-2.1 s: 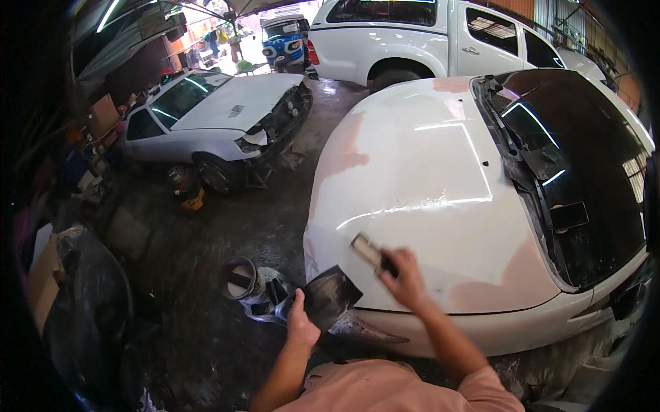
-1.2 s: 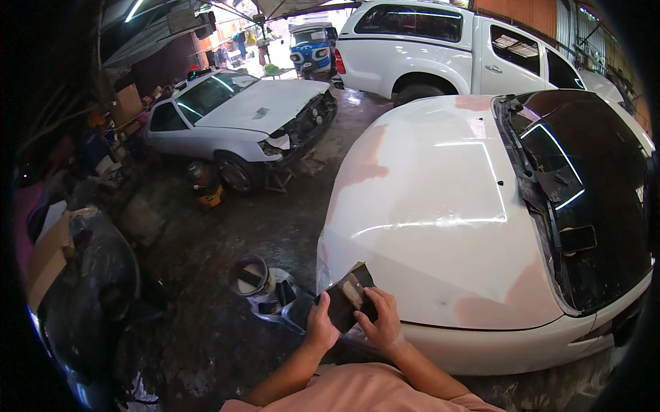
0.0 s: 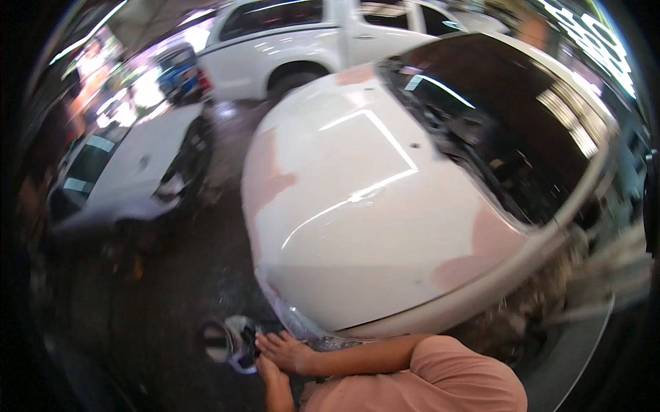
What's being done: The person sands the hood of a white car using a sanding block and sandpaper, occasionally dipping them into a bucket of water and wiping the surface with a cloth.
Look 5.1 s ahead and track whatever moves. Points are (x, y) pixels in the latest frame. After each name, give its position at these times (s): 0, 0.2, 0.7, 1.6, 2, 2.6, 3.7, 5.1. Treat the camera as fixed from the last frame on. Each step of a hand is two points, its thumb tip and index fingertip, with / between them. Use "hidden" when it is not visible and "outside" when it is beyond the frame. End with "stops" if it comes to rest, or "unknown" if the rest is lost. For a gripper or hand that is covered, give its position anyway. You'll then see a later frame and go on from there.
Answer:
sanding block: (274, 336) (262, 334) (277, 337) (326, 363) (328, 367) (312, 357) (317, 342) (352, 342)
black sandpaper sheet: (272, 336) (262, 334) (277, 337) (326, 363) (328, 367) (312, 357) (317, 342) (352, 342)
left hand: (262, 348)/(267, 339) (258, 340)/(264, 334) (271, 341)/(272, 329) (242, 354)/(237, 347) (249, 348)/(249, 348) (210, 343)/(213, 347) (212, 348)/(218, 341) (203, 359)/(211, 354)
right hand: (280, 362)/(259, 341) (273, 352)/(257, 330) (276, 349)/(279, 335) (324, 371)/(326, 357) (326, 374)/(327, 358) (311, 363)/(314, 349) (317, 352)/(321, 338) (352, 350)/(354, 334)

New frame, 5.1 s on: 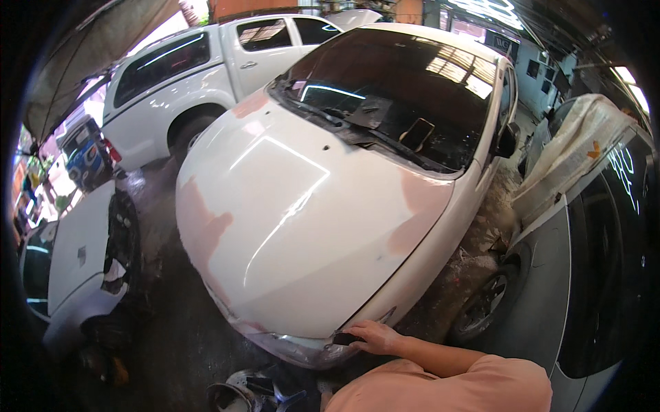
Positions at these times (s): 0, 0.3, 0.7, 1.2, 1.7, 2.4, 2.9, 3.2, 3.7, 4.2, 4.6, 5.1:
sanding block: (348, 338) (405, 272) (454, 250) (458, 249) (399, 210) (382, 201) (402, 207) (407, 204) (410, 211) (410, 209) stops
black sandpaper sheet: (348, 338) (406, 272) (455, 251) (459, 250) (398, 208) (382, 201) (403, 206) (408, 203) (410, 211) (410, 209) stops
yellow-green cloth: hidden (291, 353) (429, 187) (411, 166) (415, 176) (415, 176) (405, 155) (415, 155) (421, 146) (426, 141) stops
left hand: outside (276, 344)/(283, 335) (420, 198)/(414, 187) (409, 179)/(403, 161) (396, 219)/(390, 219) (390, 205)/(378, 196) (408, 210)/(399, 202) (412, 207)/(405, 198) (412, 214)/(404, 203) (397, 196)/(392, 189) (401, 197)/(395, 191) (411, 206)/(404, 197)
right hand: (352, 345)/(345, 331) (411, 282)/(410, 266) (454, 259)/(456, 244) (457, 256)/(462, 244) (399, 231)/(406, 210) (401, 198)/(389, 176) (390, 169)/(382, 162) (394, 159)/(388, 158) (400, 148)/(395, 153) (406, 142)/(398, 148) (410, 141)/(400, 147) (411, 144)/(402, 148)

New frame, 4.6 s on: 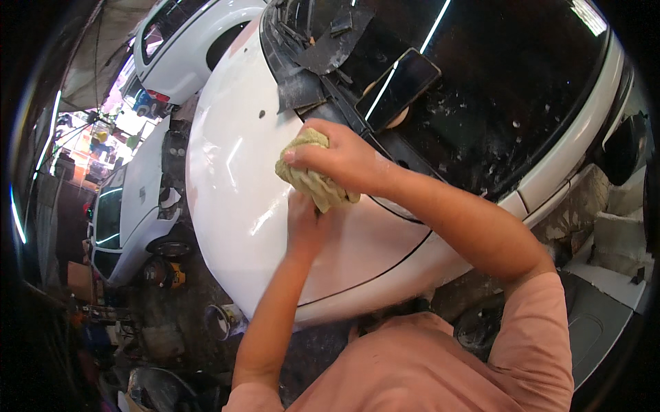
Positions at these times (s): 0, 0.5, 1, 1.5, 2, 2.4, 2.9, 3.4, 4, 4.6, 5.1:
sanding block: (339, 239) (340, 236) (336, 235) (331, 235) (334, 228) (337, 222) (340, 214) (326, 178) (337, 213) (342, 222) (325, 184)
black sandpaper sheet: (339, 239) (340, 236) (336, 235) (331, 235) (334, 228) (337, 222) (340, 214) (326, 178) (337, 213) (342, 222) (325, 184)
yellow-green cloth: (311, 172) (307, 176) (305, 183) (307, 174) (290, 192) (265, 197) (469, 201) (462, 206) (461, 204) (468, 203) (455, 200)
left hand: (337, 213)/(330, 200) (344, 235)/(334, 219) (338, 209)/(327, 193) (336, 234)/(327, 216) (330, 207)/(320, 192) (331, 206)/(320, 191) (342, 211)/(334, 197) (336, 188)/(327, 174) (341, 215)/(332, 198) (344, 219)/(336, 204) (336, 198)/(328, 184)
right hand: (287, 155)/(296, 151) (285, 166)/(293, 158) (282, 170)/(288, 161) (285, 164)/(292, 155) (266, 179)/(274, 172) (254, 181)/(271, 168) (485, 164)/(477, 158) (474, 178)/(474, 165) (472, 181)/(473, 168) (478, 182)/(479, 168) (471, 181)/(473, 167)

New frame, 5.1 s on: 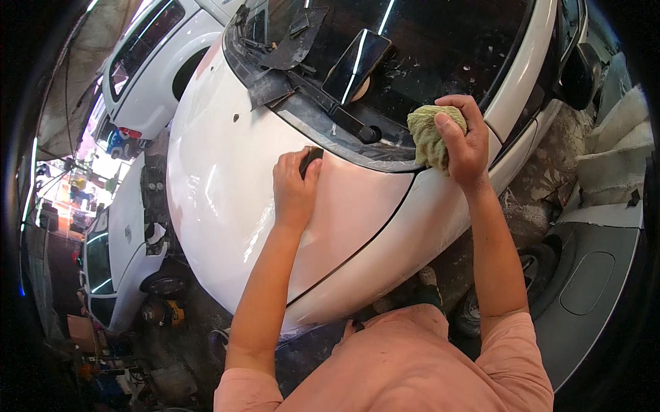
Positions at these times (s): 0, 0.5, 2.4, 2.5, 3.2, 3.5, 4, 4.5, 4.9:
sanding block: (310, 161) (330, 205) (275, 179) (269, 193) (256, 310) (236, 266) (327, 203) (338, 188) (330, 158)
black sandpaper sheet: (310, 161) (330, 205) (275, 175) (269, 189) (256, 310) (236, 266) (327, 203) (338, 188) (330, 158)
yellow-green cloth: (433, 135) (445, 134) (431, 140) (418, 146) (236, 245) (224, 251) (224, 251) (224, 251) (243, 233)
left hand: (322, 172)/(313, 161) (335, 204)/(323, 190) (271, 158)/(267, 153) (264, 173)/(260, 167) (239, 306)/(230, 304) (234, 260)/(229, 251) (297, 209)/(293, 206) (255, 236)/(228, 229) (280, 227)/(263, 221)
right hand: (443, 116)/(442, 107) (451, 115)/(449, 106) (438, 110)/(434, 105) (417, 115)/(414, 110) (245, 257)/(224, 247) (266, 272)/(230, 258) (324, 223)/(294, 207) (347, 200)/(333, 179) (339, 176)/(329, 158)

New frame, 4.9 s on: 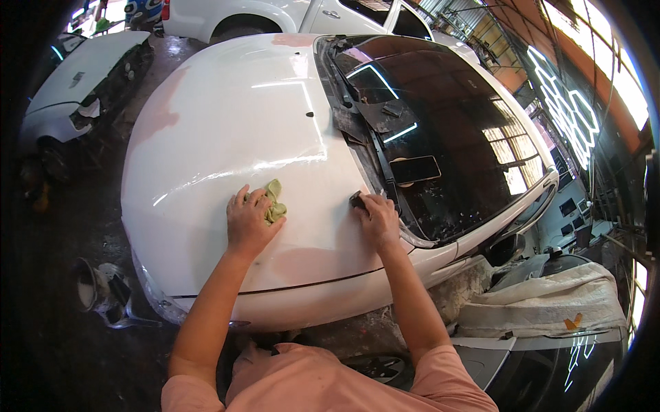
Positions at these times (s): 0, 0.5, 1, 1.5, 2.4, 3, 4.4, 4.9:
sanding block: (359, 203) (343, 236) (363, 206) (349, 220) (336, 237) (338, 234) (349, 232) (354, 207)
black sandpaper sheet: (359, 203) (343, 236) (363, 206) (349, 220) (336, 237) (338, 234) (349, 232) (354, 207)
yellow-green cloth: (268, 202) (234, 193) stops
left hand: (281, 221)/(268, 204) (246, 204)/(232, 191) (249, 205)/(235, 191) (245, 204)/(231, 189) (243, 204)/(229, 189) (245, 204)/(231, 189) (248, 207)/(234, 191) unknown
right hand: (354, 218)/(357, 202) (351, 242)/(344, 228) (359, 221)/(357, 209) (350, 234)/(346, 221) (344, 242)/(340, 230) (347, 237)/(344, 225) (352, 232)/(355, 221) (348, 217)/(355, 209)

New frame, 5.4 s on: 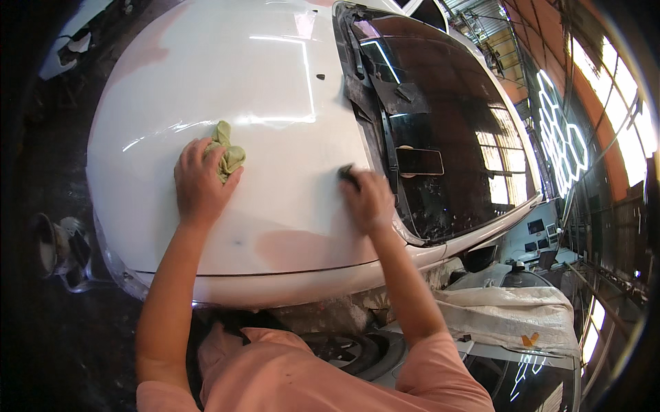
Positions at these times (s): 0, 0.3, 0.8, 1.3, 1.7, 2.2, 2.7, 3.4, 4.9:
sanding block: (349, 176) (359, 168) (323, 206) (338, 207) (402, 241) (407, 237) (410, 238) (408, 234) (331, 213)
black sandpaper sheet: (349, 176) (359, 168) (323, 206) (341, 210) (410, 226) (413, 225) (416, 224) (414, 221) (331, 213)
left hand: (233, 170)/(220, 150) (234, 169)/(222, 148) (230, 169)/(216, 148) (239, 173)/(222, 142) (334, 231)/(319, 194) (337, 191)/(301, 164) (360, 224)/(328, 200) (339, 219)/(306, 194) (350, 199)/(334, 181)
right hand: (341, 188)/(351, 179) (348, 179)/(356, 169) (325, 213)/(330, 198) (335, 215)/(342, 199) (413, 218)/(411, 210) (420, 218)/(417, 209) (422, 218)/(418, 212) (422, 215)/(417, 208) (358, 202)/(357, 187)

